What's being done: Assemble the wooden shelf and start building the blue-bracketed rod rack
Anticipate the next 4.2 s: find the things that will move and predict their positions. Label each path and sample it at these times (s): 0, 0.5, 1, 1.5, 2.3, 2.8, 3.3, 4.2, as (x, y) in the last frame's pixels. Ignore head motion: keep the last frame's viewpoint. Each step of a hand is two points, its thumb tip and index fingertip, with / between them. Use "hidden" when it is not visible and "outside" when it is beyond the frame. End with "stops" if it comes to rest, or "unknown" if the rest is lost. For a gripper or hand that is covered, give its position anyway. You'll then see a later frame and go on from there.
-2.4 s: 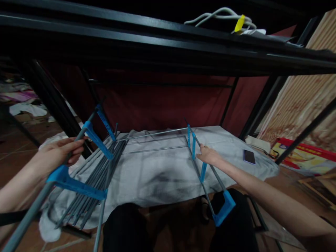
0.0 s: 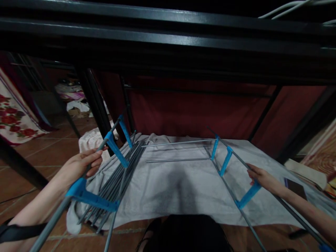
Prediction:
rack side frame with blue brackets: (118, 152) (129, 152) (128, 155) (125, 157) (119, 160) (126, 167) (133, 170) (132, 170)
rack side frame with blue brackets: (248, 194) (252, 198) (249, 198) (239, 184) (225, 166) stops
gray metal rod: (179, 144) (178, 145) (175, 151) (175, 151) (176, 150) (178, 145) (179, 144) (181, 143)
left hand: (107, 155)/(108, 151) (119, 153)/(120, 150) (115, 155)/(116, 154) (116, 157)/(116, 157) (106, 160)/(109, 160) (115, 168)/(119, 168) (120, 170)/(125, 170) (124, 171)/(127, 175)

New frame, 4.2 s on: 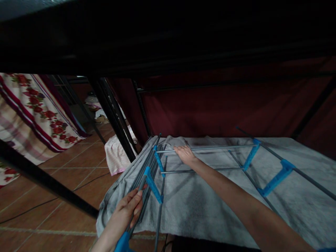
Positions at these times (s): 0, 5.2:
gray metal rod: (205, 148) (215, 150)
gray metal rod: (202, 170) (210, 169)
left hand: (144, 191)/(148, 191) (170, 171)/(168, 169)
right hand: (178, 152)/(175, 151) (182, 172)/(175, 170)

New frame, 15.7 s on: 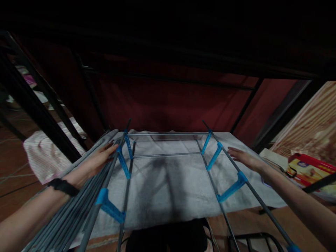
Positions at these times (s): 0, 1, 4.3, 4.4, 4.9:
rack side frame with blue brackets: (123, 165) (108, 205) stops
gray metal rod: hidden hidden (15, 201) (66, 182) (181, 177)
left hand: (118, 150)/(116, 148) (117, 181)/(120, 170) outside/(12, 244) outside/(51, 251) (190, 196)/(188, 196)
right hand: (230, 151)/(227, 148) (240, 180)/(236, 175) (179, 236)/(169, 224) (178, 228)/(169, 215) (176, 164)/(173, 158)

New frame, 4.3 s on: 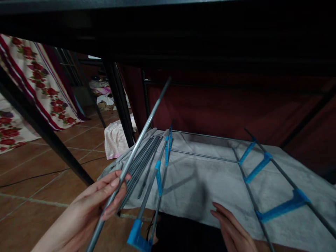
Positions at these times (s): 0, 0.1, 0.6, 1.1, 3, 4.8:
gray metal rod: (134, 154) (158, 149) (224, 173) (235, 130) (214, 149) (205, 148)
left hand: (125, 183)/(131, 177) (147, 195)/(151, 187) (233, 194)/(229, 195) (196, 179)/(194, 179) unknown
right hand: (220, 226)/(211, 212) (220, 217)/(211, 204) (221, 160)/(216, 155) (227, 133)/(225, 139) (194, 147)/(195, 148) (193, 146)/(193, 148)

